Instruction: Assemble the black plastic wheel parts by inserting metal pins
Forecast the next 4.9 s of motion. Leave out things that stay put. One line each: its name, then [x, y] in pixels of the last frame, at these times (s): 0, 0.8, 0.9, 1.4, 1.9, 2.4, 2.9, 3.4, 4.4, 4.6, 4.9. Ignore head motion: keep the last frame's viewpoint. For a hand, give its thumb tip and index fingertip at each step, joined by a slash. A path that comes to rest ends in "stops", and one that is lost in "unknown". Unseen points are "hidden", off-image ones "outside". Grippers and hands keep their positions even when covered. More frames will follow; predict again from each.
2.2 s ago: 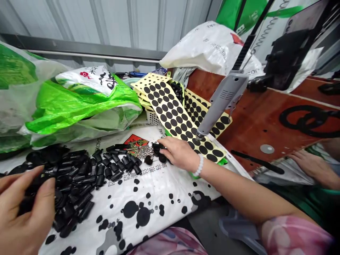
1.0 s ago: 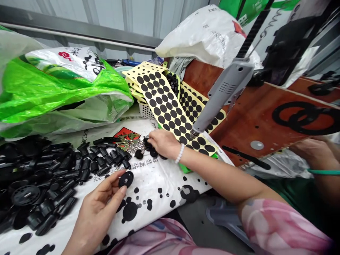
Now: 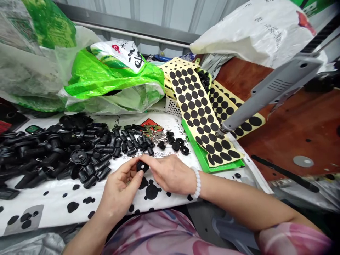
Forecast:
black plastic wheel: [142, 166] [147, 175] [147, 175] [147, 176] [148, 182] [150, 179] [150, 186] [151, 187] [164, 172] [162, 177] [158, 182]
black plastic socket piece: hidden hidden hidden hidden hidden hidden hidden hidden [147, 171] [148, 177] [148, 183]
metal pin: [165, 136] [148, 173] hidden hidden hidden hidden [151, 182] [154, 184] [171, 171] [167, 176] hidden
left hand: [144, 171]/[141, 158] [148, 178]/[150, 166] [147, 177]/[149, 166] [144, 174]/[147, 169] [147, 176]/[150, 189] [146, 182]/[148, 191] [146, 183]/[146, 196] [151, 186]/[154, 195] [146, 176]/[147, 166] [148, 180]/[151, 172] [147, 184]/[153, 177]
right hand: [154, 170]/[141, 158] [153, 168]/[147, 169] [154, 171]/[146, 172] [154, 176]/[147, 176] [153, 179]/[149, 183] [150, 199]/[143, 168] [144, 210]/[145, 175] [156, 189]/[153, 186] [170, 174]/[166, 170] [169, 179]/[166, 176] [164, 181]/[159, 180]

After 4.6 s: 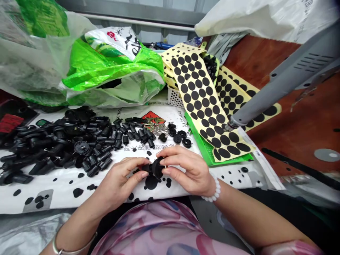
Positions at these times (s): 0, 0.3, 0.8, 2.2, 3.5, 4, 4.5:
black plastic wheel: [157, 168] [155, 173] [152, 178] [157, 164] hidden hidden hidden
black plastic socket piece: [147, 169] [145, 173] [145, 177] [152, 166] hidden hidden hidden
left hand: [146, 171]/[150, 163] [145, 175]/[151, 168] [145, 180]/[154, 175] [150, 170]/[157, 163] unknown
right hand: [165, 170]/[161, 167] [160, 172]/[154, 170] [156, 188]/[147, 170] [153, 168]/[159, 172] [155, 156]/[155, 142] [173, 121]/[170, 122] [182, 127]/[178, 128]

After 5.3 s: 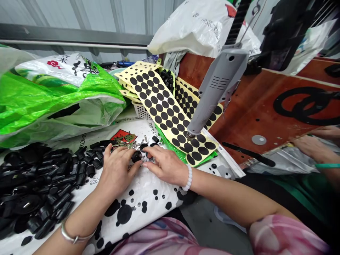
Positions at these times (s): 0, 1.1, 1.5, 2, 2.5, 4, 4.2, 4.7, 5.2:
black plastic wheel: [137, 157] [124, 196] [127, 201] [127, 199] [129, 201] [126, 202] [126, 201] [125, 205] [130, 193]
metal pin: hidden [122, 198] [123, 204] [121, 206] hidden hidden hidden hidden [125, 196]
left hand: [139, 160]/[137, 152] [122, 208]/[116, 185] [126, 212]/[124, 189] [126, 209]/[126, 188] [126, 211]/[128, 191] [124, 210]/[132, 206] [119, 212]/[128, 209] [123, 208]/[126, 220] [125, 199]/[127, 208]
right hand: [144, 164]/[142, 152] [130, 197]/[126, 195] [133, 202]/[132, 205] [130, 203]/[127, 202] [128, 205]/[128, 209] [120, 223]/[118, 197] [118, 225]/[119, 199] [123, 221]/[114, 198] [129, 205]/[118, 188]

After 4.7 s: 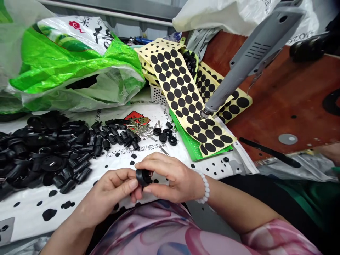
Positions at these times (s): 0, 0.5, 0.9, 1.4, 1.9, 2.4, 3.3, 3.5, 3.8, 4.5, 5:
black plastic wheel: [143, 177] [148, 168] [146, 172] [142, 176] [143, 170] [143, 160] [140, 180] [134, 189] [141, 181] [146, 191] [143, 182]
metal pin: hidden [143, 170] [142, 172] [140, 170] [139, 168] [136, 160] [144, 179] [146, 183] [141, 180] [143, 192] [142, 182]
left hand: [141, 179]/[142, 190] [144, 172]/[144, 180] [137, 174]/[140, 182] [136, 176]/[138, 185] [137, 171]/[140, 170] [141, 168]/[138, 150] [145, 186]/[147, 168] [141, 193]/[139, 176] [149, 186]/[151, 172] [156, 203]/[158, 179] [151, 192]/[153, 171]
right hand: [145, 189]/[136, 169] [148, 178]/[139, 160] [147, 186]/[135, 162] [138, 196]/[130, 170] [146, 168]/[143, 165] [144, 157]/[143, 160] [142, 176]/[145, 183] [145, 182]/[151, 189] [148, 179]/[150, 185] [147, 189]/[146, 198] [143, 178]/[138, 187]

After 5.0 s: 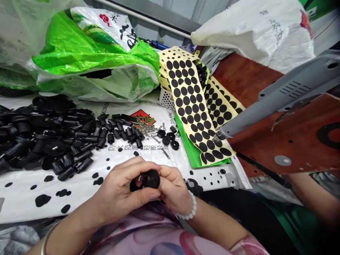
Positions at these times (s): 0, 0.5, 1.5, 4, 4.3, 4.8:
black plastic wheel: [149, 180] [147, 187] [141, 176] hidden hidden hidden
black plastic wheel: [166, 140] [166, 140] [166, 140] [154, 156] [140, 166] [136, 166]
left hand: [157, 190]/[161, 170] [153, 194]/[153, 175] [146, 178]/[146, 164] [120, 158]/[136, 161] [139, 165]/[143, 157] [133, 164]/[138, 157]
right hand: [150, 176]/[142, 184] [159, 184]/[157, 197] [151, 179]/[150, 192] [151, 163]/[149, 153] [156, 152]/[157, 146] [168, 148]/[164, 153]

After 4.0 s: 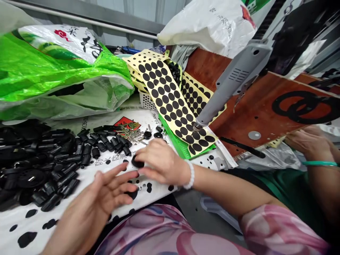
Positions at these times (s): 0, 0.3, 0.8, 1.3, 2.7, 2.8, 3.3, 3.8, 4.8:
black plastic wheel: [138, 161] [125, 175] [124, 175] [126, 177] [132, 182] [133, 182] [131, 187] [132, 190] [147, 168]
metal pin: hidden hidden hidden [131, 167] hidden hidden hidden [135, 185] [152, 164]
left hand: [103, 173]/[123, 170] [126, 174]/[131, 165] [121, 174]/[126, 166] [124, 176]/[128, 168] [128, 181]/[131, 172] [129, 186]/[133, 174] [128, 190]/[136, 191] [129, 190]/[135, 192] [123, 167]/[125, 154]
right hand: [137, 169]/[135, 160] [143, 156]/[143, 150] [156, 149]/[154, 155] [136, 161]/[133, 159] [139, 180]/[133, 182] [139, 180]/[132, 183] [132, 207]/[124, 182] [132, 211]/[125, 184] [152, 168]/[150, 166]

